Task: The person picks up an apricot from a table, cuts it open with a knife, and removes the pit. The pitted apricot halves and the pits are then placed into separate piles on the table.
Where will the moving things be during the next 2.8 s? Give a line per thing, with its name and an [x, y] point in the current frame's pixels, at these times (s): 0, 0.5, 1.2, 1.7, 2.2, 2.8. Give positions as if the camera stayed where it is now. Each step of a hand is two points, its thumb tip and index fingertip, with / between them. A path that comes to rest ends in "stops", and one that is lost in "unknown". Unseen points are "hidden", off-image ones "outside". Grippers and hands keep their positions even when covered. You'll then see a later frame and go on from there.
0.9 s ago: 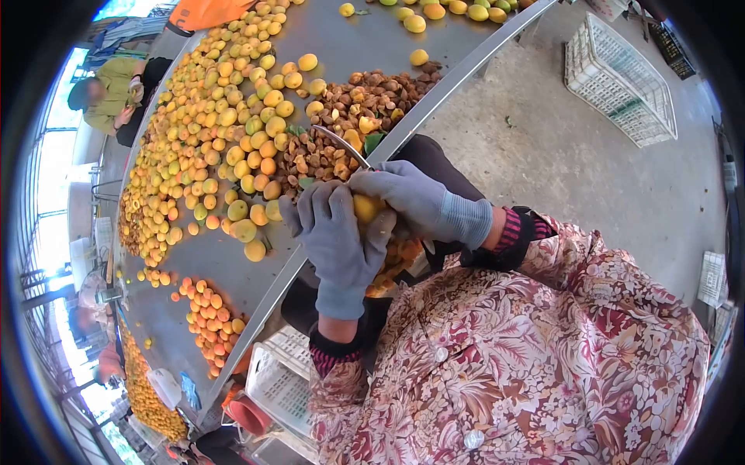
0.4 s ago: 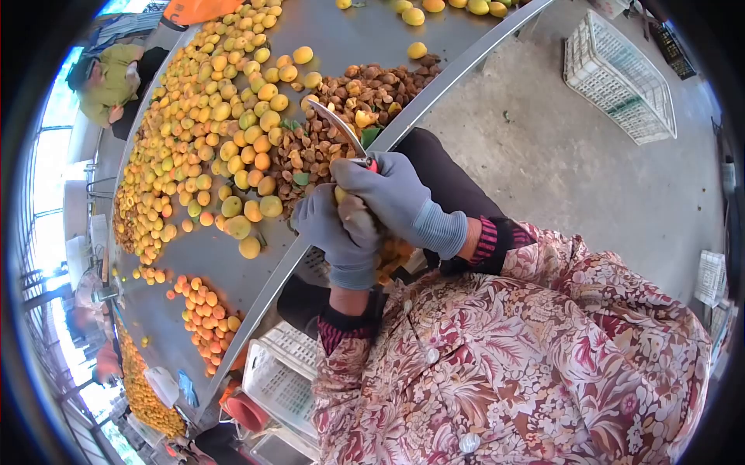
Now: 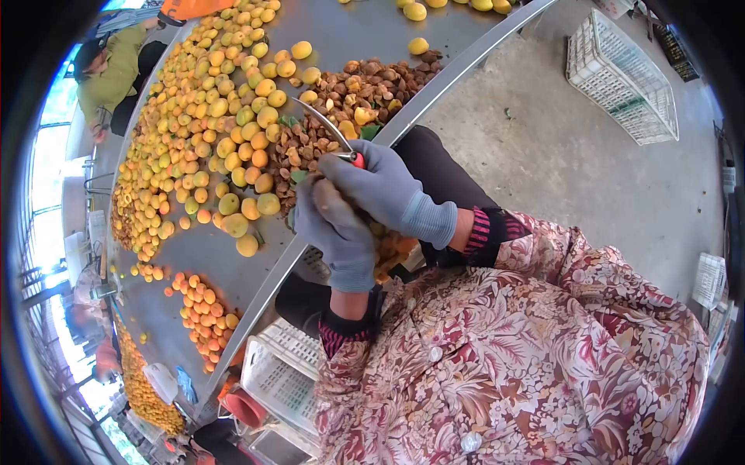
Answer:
red-handled curved knife: [347, 148] [346, 147] [348, 155] [347, 127] [332, 160] [415, 93]
yellow apricot: hidden hidden [329, 202] [344, 175] [333, 214] [337, 216]
left hand: [340, 180]/[319, 171] [323, 182]/[316, 168] [359, 201]/[322, 191] [284, 184]/[330, 181] [347, 217]/[311, 190] [351, 226]/[338, 189]
right hand: [326, 160]/[331, 173] [320, 152]/[325, 170] [326, 172]/[329, 197] [342, 149]/[333, 179] [326, 175]/[317, 197] [375, 105]/[343, 99]

